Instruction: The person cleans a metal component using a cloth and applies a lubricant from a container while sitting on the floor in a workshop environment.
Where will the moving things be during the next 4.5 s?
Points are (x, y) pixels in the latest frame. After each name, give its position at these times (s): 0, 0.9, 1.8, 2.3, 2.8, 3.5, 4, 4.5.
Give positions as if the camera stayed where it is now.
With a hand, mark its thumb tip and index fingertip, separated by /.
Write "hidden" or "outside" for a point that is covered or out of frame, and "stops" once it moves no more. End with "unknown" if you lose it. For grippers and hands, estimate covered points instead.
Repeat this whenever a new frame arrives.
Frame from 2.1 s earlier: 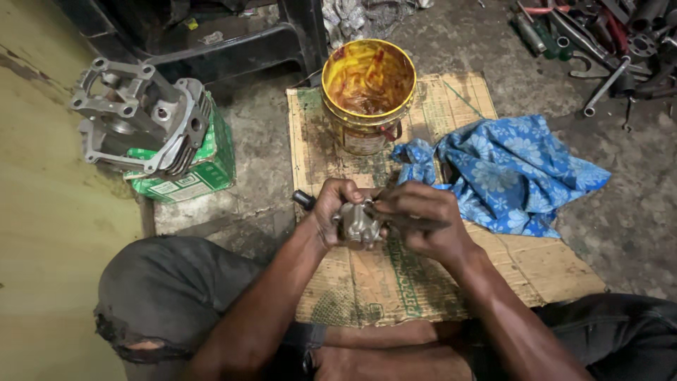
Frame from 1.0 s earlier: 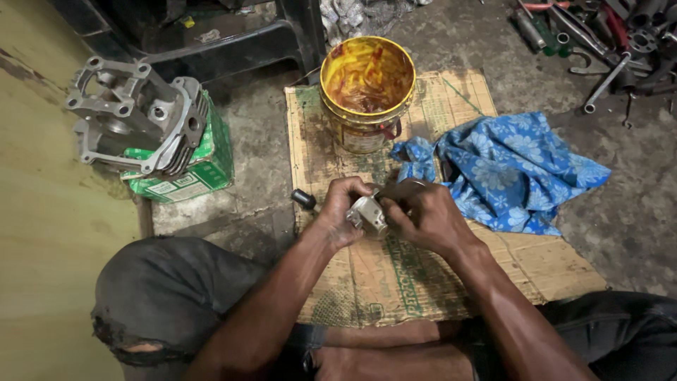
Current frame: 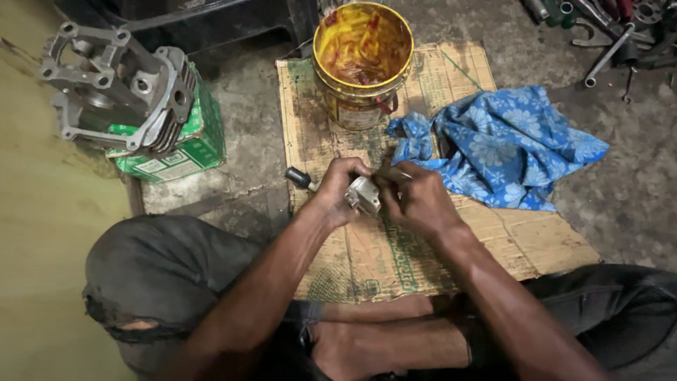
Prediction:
right hand: (384, 185)/(377, 176) (400, 180)/(387, 163) (388, 188)/(373, 175) (392, 180)/(387, 163) (386, 181)/(385, 172) (394, 195)/(381, 178) (392, 187)/(383, 173) (396, 195)/(386, 181)

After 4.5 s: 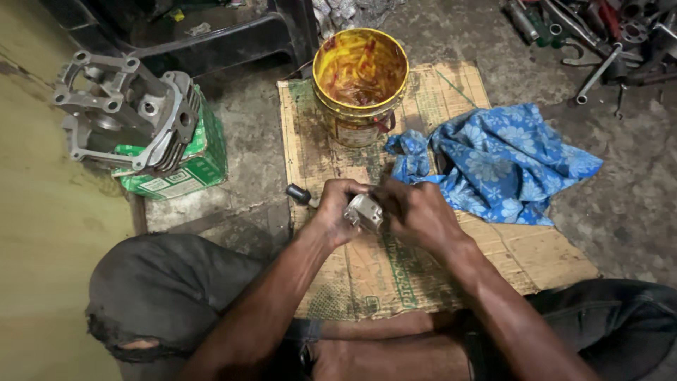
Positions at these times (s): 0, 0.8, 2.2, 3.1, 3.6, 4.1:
right hand: (393, 210)/(383, 196) (385, 209)/(379, 195) (375, 208)/(379, 201) (378, 213)/(380, 209) (377, 214)/(381, 213) (371, 209)/(370, 204)

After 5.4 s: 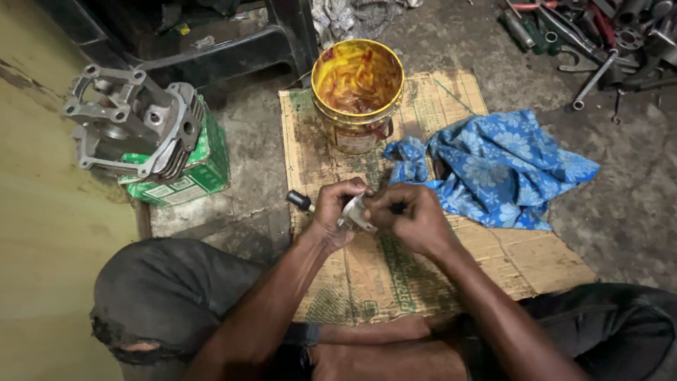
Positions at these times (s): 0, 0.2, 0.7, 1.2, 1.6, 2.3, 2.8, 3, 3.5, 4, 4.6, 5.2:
small silver metal engine part: (357, 213) (357, 213) (356, 216) (357, 216) (356, 210) (362, 212) (363, 202) (363, 200) (360, 210) stops
thin flat metal scraper blade: (379, 201) (379, 202) (375, 206) (373, 205) (387, 190) (383, 197) hidden hidden hidden (384, 194) hidden hidden
left hand: (356, 188)/(366, 188) (359, 187)/(369, 187) (358, 187)/(366, 190) (360, 186)/(370, 191) (346, 183)/(363, 179) (366, 185)/(378, 187) (356, 175)/(371, 178) (356, 176)/(371, 172) (365, 177)/(368, 187) (361, 170)/(378, 180) (372, 185)/(377, 185) (368, 188)/(358, 184)
right hand: (373, 217)/(372, 211) (372, 218)/(371, 209) (371, 219)/(368, 209) (368, 216)/(367, 211) (388, 202)/(385, 188) (383, 201)/(380, 195) (392, 193)/(387, 187) (395, 189)/(390, 186) (374, 202)/(374, 202) (384, 201)/(383, 186) (384, 222)/(375, 215) (395, 223)/(371, 217)

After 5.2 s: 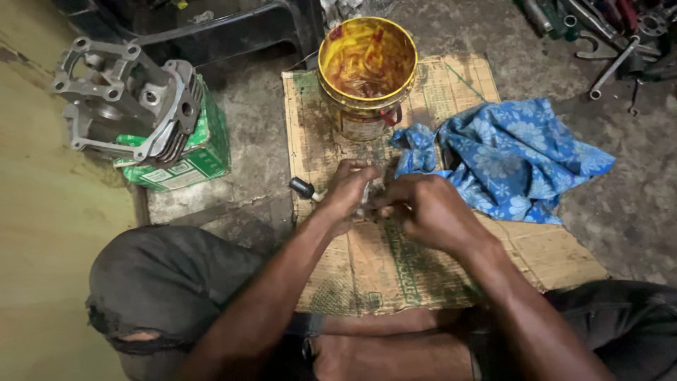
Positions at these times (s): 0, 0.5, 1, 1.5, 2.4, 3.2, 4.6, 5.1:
small silver metal engine part: (367, 197) (353, 180) (348, 176) (350, 176) (352, 176) (348, 179) (358, 187) (361, 191)
thin flat metal scraper blade: hidden (361, 198) (355, 193) (358, 194) (357, 191) (362, 191) (382, 189) (383, 187)
left hand: (376, 174)/(365, 170) (343, 153)/(353, 153) (337, 159)/(345, 147) (337, 157)/(343, 149) (335, 161)/(335, 154) (336, 158)/(344, 147) (355, 163)/(377, 160) (358, 165)/(381, 163)
right hand: (404, 211)/(379, 204) (369, 211)/(367, 196) (368, 207)/(367, 194) (371, 207)/(368, 197) (365, 207)/(364, 200) (373, 209)/(371, 197) (390, 193)/(388, 186) (390, 192)/(388, 189)

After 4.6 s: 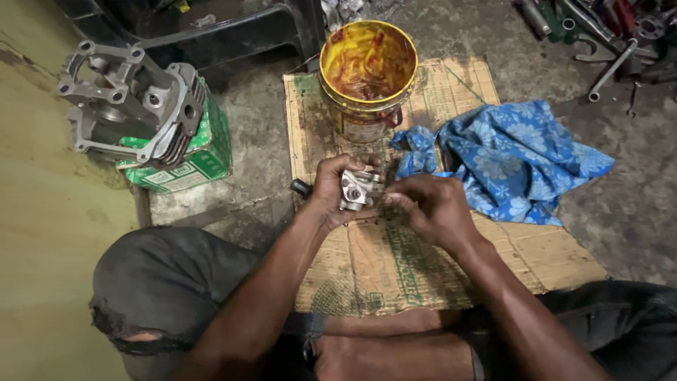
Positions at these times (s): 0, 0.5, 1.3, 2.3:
small silver metal engine part: (359, 189) (362, 193) (364, 204) (361, 218)
left hand: (355, 166)/(378, 163) (359, 168)/(382, 167) (377, 175)/(387, 178) (388, 182)/(398, 197)
right hand: (391, 196)/(388, 189) (391, 194)/(389, 192) (399, 206)/(378, 205) (384, 215)/(370, 212)

